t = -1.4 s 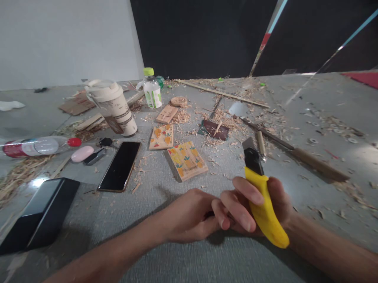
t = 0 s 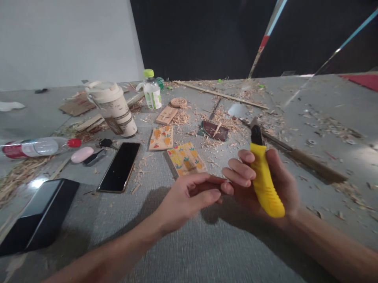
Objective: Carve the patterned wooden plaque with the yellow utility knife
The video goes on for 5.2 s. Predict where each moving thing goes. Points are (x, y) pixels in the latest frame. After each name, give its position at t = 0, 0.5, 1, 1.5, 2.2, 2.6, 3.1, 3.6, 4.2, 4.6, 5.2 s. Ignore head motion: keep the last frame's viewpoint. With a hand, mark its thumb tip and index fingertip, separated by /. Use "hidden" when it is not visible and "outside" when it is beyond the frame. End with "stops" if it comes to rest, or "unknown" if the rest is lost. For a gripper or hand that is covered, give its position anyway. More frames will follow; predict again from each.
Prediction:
yellow utility knife: (263, 171) (260, 167) (254, 167) (253, 167) (252, 168) (251, 168) (238, 171) (229, 168) (231, 166) stops
left hand: (225, 192)/(227, 192) (197, 169)/(211, 185) (206, 178)/(211, 185) (207, 182)/(213, 189) (208, 181)/(213, 186) (215, 186)/(213, 189) (184, 155)/(187, 165) (175, 149)/(177, 154) (181, 154)/(182, 158) (202, 189)/(204, 189) (204, 184)/(202, 187)
right hand: (272, 148)/(253, 163) (265, 144)/(250, 156) (259, 146)/(245, 159) (257, 147)/(243, 159) (256, 146)/(242, 160) (255, 147)/(240, 160) (234, 154)/(225, 163) (228, 157)/(221, 165) (230, 154)/(224, 161) stops

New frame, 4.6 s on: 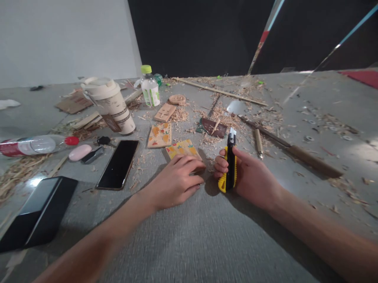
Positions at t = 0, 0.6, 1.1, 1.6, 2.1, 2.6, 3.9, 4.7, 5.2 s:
yellow utility knife: (230, 161) (229, 162) (229, 161) (229, 161) (229, 161) (229, 162) (229, 161) (242, 157) (242, 157)
left hand: (200, 185)/(202, 186) (202, 181)/(201, 183) (195, 182)/(206, 188) (204, 190)/(197, 184) (205, 188)/(198, 187) (206, 189)/(198, 184) (208, 184)/(201, 188) (210, 189)/(208, 173) (202, 182)/(200, 185)
right hand: (229, 149)/(225, 156) (228, 148)/(224, 155) (228, 148)/(225, 155) (228, 148)/(225, 155) (228, 148)/(224, 155) (229, 148)/(224, 155) (229, 148)/(224, 156) (241, 139)/(239, 147) (241, 138)/(240, 147)

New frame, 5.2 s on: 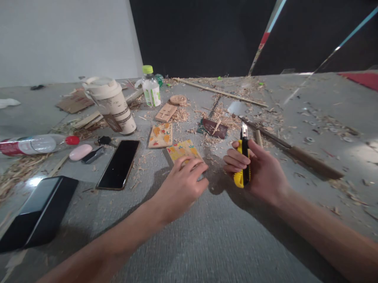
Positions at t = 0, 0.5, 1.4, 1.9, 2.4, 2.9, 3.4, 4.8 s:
yellow utility knife: (244, 157) (243, 157) (241, 158) (240, 159) (240, 159) (240, 159) (240, 159) (233, 165)
left hand: (204, 183)/(201, 185) (204, 182)/(206, 183) (206, 185)/(204, 190) (205, 179)/(207, 182) (205, 180)/(209, 181) (179, 145)/(181, 147) (163, 135)/(164, 141) (164, 136)/(164, 141)
right hand: (243, 139)/(242, 147) (243, 140)/(241, 147) (241, 141)/(238, 148) (240, 142)/(238, 148) (240, 142)/(237, 149) (239, 143)/(236, 149) (238, 143)/(236, 149) (227, 151)/(224, 161)

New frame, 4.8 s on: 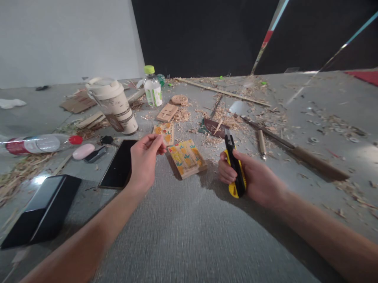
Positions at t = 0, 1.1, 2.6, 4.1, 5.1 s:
left hand: (165, 135)/(165, 141) (167, 138)/(168, 144) (163, 134)/(163, 139) (157, 131)/(158, 154) (163, 134)/(162, 154)

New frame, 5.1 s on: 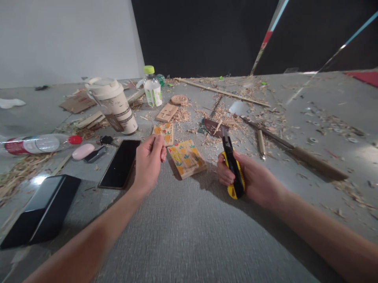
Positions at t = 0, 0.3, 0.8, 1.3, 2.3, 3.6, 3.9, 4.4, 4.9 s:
yellow utility knife: (232, 166) (232, 166) (232, 166) (232, 166) (234, 166) (219, 175) (210, 184) (210, 189) (206, 190)
wooden plaque with pineapple pattern: (187, 159) (187, 159) (187, 159) (187, 159) (187, 159) (187, 166) (188, 167) stops
left hand: (163, 135)/(162, 154) (164, 137)/(168, 142) (164, 138)/(165, 139) (163, 153)/(176, 148) (168, 153)/(178, 150) (188, 186)/(180, 152) (191, 188)/(181, 153) (192, 189)/(181, 154) (187, 184)/(183, 155)
right hand: (229, 151)/(222, 165) (228, 151)/(221, 165) (229, 152)/(221, 165) (229, 152)/(222, 165) (231, 151)/(223, 166) (223, 178)/(205, 168) (221, 188)/(200, 179) (221, 195)/(199, 180) (214, 211)/(196, 190)

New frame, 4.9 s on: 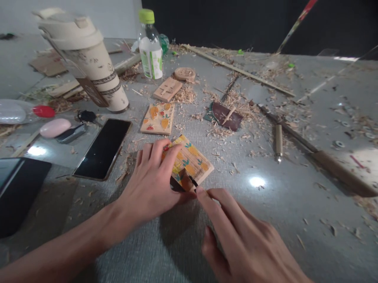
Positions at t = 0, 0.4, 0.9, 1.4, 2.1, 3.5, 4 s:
yellow utility knife: (208, 197) (210, 200) (206, 197) (206, 198) (216, 203) (217, 210) (217, 210)
left hand: (184, 182)/(182, 146) (190, 187)/(183, 148) (191, 188)/(183, 148) (192, 188)/(183, 149) (195, 189)/(184, 151) (195, 192)/(185, 151) (194, 194)/(185, 152)
right hand: (215, 226)/(195, 195) (217, 228)/(196, 197) (219, 221)/(200, 193) (216, 215)/(198, 188) (232, 227)/(201, 195) (236, 233)/(204, 199) (229, 231)/(203, 199)

